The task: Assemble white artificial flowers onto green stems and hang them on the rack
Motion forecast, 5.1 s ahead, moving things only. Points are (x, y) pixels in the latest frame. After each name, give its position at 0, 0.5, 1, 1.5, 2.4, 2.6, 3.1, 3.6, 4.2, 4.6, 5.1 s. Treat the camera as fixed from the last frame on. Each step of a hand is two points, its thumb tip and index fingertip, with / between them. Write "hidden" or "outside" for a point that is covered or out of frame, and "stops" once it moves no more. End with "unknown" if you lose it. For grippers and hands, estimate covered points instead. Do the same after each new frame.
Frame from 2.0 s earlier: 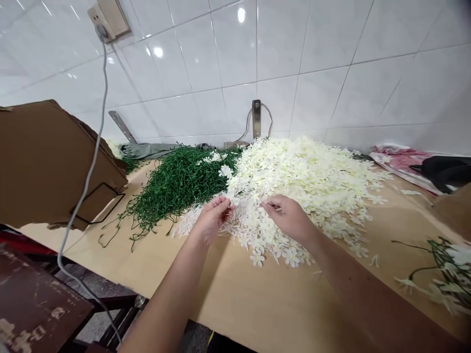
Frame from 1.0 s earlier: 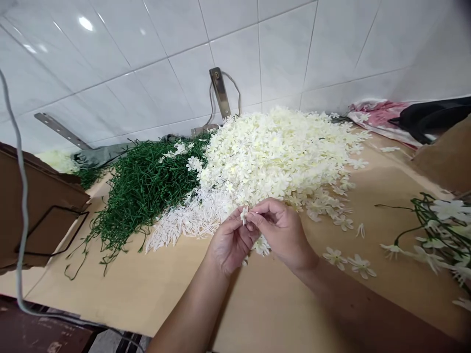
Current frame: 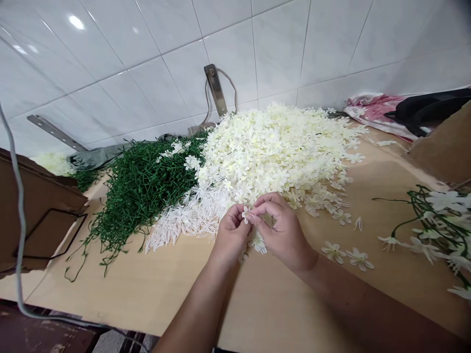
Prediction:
white artificial flower: (246, 215) (249, 214) (248, 219) (255, 218) (258, 214) (261, 211) (258, 214) (257, 213) (254, 214) stops
green plastic stem: hidden hidden hidden hidden (179, 195) (240, 218) (234, 228) (231, 251) (236, 252) (242, 248) (243, 248)
left hand: (260, 214)/(250, 214) (254, 215)/(247, 215) (248, 214)/(246, 220) (180, 201)/(181, 197) (181, 188)/(172, 190) (235, 220)/(226, 216) (246, 212)/(244, 215) (249, 216)/(251, 226) (250, 216)/(249, 226) (252, 213)/(248, 224) (252, 211)/(249, 223)
right hand: (252, 213)/(252, 219) (252, 213)/(255, 217) (246, 224)/(250, 220) (251, 223)/(259, 225) (254, 218)/(261, 218) (258, 217)/(265, 215) (257, 219)/(261, 217) (255, 214)/(261, 215) (255, 216)/(258, 218) stops

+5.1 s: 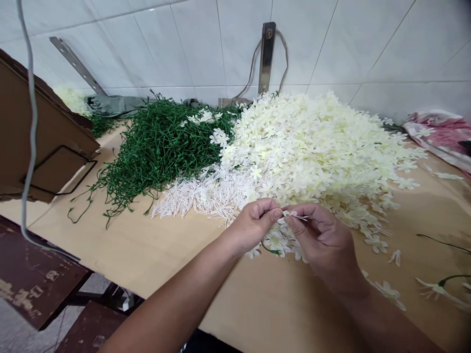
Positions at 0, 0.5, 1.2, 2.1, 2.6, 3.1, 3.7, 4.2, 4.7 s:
white artificial flower: (288, 216) (284, 212) (293, 215) (290, 221) (291, 216) (291, 220) (289, 222) (324, 202) hidden
green plastic stem: (266, 247) (265, 245) (269, 251) (272, 253) (271, 252) (267, 257) (270, 256) (291, 198) (271, 198)
left hand: (290, 209)/(277, 221) (291, 209)/(279, 218) (284, 210)/(283, 222) (282, 215)/(280, 227) (285, 211)/(282, 227) (285, 212)/(283, 230) (285, 216)/(279, 231) (290, 229)/(296, 223) (249, 189)/(258, 191)
right hand: (287, 217)/(290, 220) (286, 218)/(290, 215) (288, 220)/(300, 218) (287, 226)/(296, 227) (286, 221)/(296, 221) (286, 224)/(294, 223) (284, 223)/(296, 226) (320, 202)/(330, 205) (333, 275)/(319, 272)

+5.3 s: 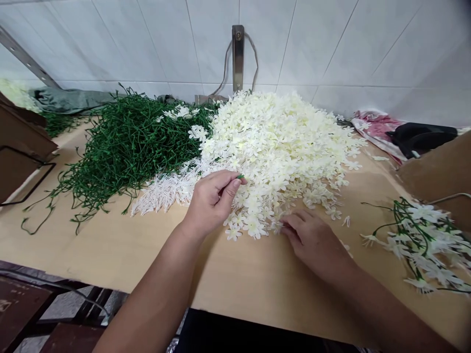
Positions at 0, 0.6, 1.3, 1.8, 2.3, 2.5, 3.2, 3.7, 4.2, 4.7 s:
green plastic stem: (240, 177) (259, 202) (244, 189) (243, 188) (245, 189) (246, 189) (245, 185) hidden hidden hidden
white artificial flower: hidden (274, 206) (283, 191) (257, 186) (257, 187) (256, 186) (261, 190) stops
left hand: (241, 182)/(247, 185) (269, 208)/(267, 205) (253, 189)/(248, 196) (253, 189)/(250, 197) (254, 190)/(250, 199) (255, 191)/(251, 200) (242, 176)/(247, 197) (254, 183)/(247, 200) (258, 183)/(249, 201) (262, 186)/(252, 202)
right hand: (289, 226)/(281, 226) (279, 213)/(278, 215) (283, 189)/(282, 188) (261, 189)/(265, 192) (263, 189)/(264, 193) (262, 189)/(263, 193) (266, 185)/(268, 190) (262, 187)/(265, 189) (265, 189)/(268, 191) (263, 195)/(264, 198)

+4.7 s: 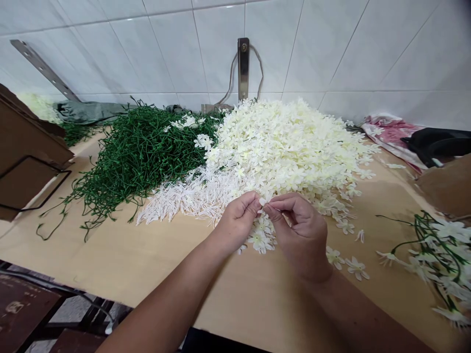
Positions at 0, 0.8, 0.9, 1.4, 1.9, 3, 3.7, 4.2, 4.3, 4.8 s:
right hand: (268, 209)/(270, 212) (271, 211)/(271, 208) (271, 211)/(272, 209) (273, 212)/(268, 212) (268, 211)/(262, 204) (266, 211)/(271, 210) stops

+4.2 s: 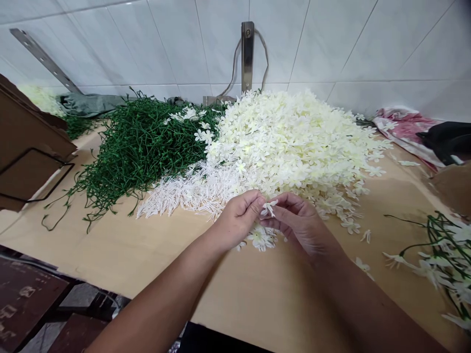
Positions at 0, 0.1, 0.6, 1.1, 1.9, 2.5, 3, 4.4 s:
green plastic stem: hidden hidden hidden (256, 199) (262, 205) (267, 205) (268, 207) hidden
white artificial flower: (269, 208) (268, 205) (269, 203) (270, 203) (276, 201) (276, 202) (276, 202) (270, 206)
left hand: (269, 199)/(260, 215) (267, 197)/(261, 212) (264, 196)/(259, 206) (268, 205)/(265, 201) (261, 199)/(261, 212) (270, 197)/(264, 213) (269, 198)/(262, 216) (266, 198)/(260, 217)
right hand: (269, 206)/(274, 206) (266, 207)/(271, 205) (269, 206)/(274, 205) (268, 204)/(271, 212) (274, 205)/(280, 214) (275, 207)/(282, 214) (274, 207)/(279, 215) (269, 212)/(276, 217)

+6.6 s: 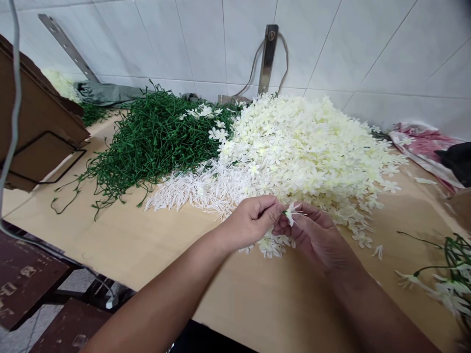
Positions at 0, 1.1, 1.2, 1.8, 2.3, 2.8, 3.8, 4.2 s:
green plastic stem: (283, 212) (283, 189) (294, 181) (448, 172) outside hidden hidden hidden
white artificial flower: (291, 213) (312, 195) (345, 181) outside outside hidden hidden hidden
left hand: (291, 207)/(282, 225) (264, 183)/(271, 192) (263, 185)/(271, 186) (280, 210)/(284, 206) (278, 210)/(279, 208) (277, 209)/(280, 209) (273, 224)/(281, 223) (281, 203)/(273, 203)
right hand: (292, 215)/(292, 216) (312, 195)/(314, 204) (347, 183)/(351, 195) outside (406, 300)/(393, 267) (378, 248)/(357, 228) (314, 216)/(308, 220) (305, 217)/(300, 221)

